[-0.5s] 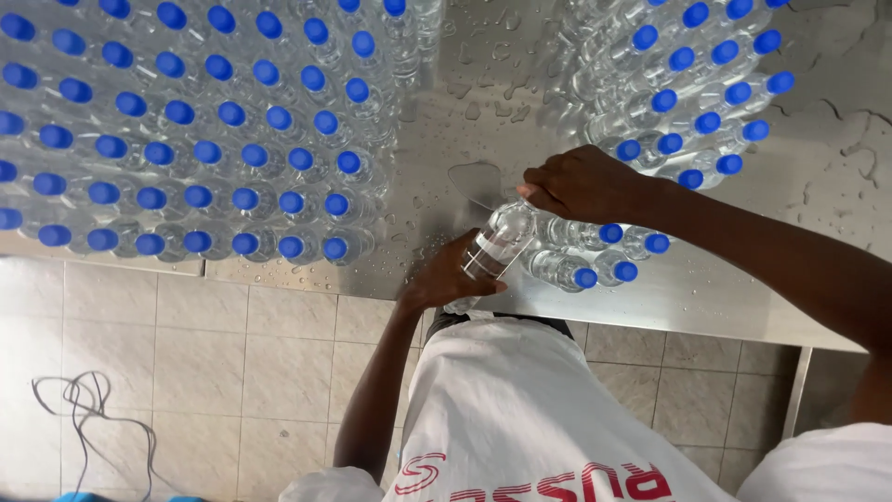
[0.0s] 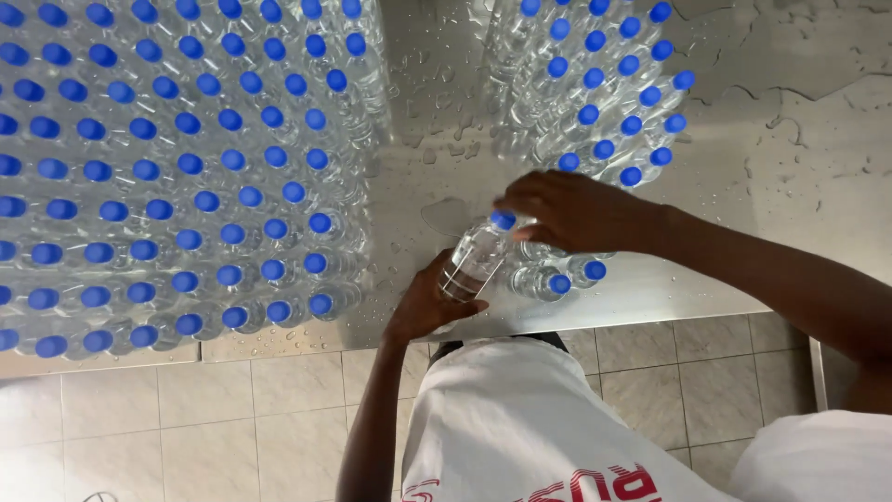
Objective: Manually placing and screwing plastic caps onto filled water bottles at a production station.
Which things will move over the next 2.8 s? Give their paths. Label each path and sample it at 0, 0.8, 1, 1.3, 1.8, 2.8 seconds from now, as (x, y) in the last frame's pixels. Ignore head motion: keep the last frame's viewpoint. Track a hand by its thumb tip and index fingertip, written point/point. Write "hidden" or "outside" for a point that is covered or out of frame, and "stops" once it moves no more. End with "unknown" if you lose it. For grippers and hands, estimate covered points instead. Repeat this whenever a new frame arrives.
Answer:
clear water bottle with blue cap: (475, 261) (450, 308) (449, 258) (411, 198) (354, 143) (354, 143)
left hand: (479, 307)/(471, 250) (444, 347)/(472, 317) (450, 294)/(436, 242) (439, 226)/(385, 195) (486, 288)/(473, 247) (450, 269)/(431, 250)
right hand: (514, 234)/(501, 201) (492, 257)/(512, 252) (486, 216)/(508, 219) (402, 175)/(408, 161) (407, 117)/(401, 86) (466, 188)/(461, 171)

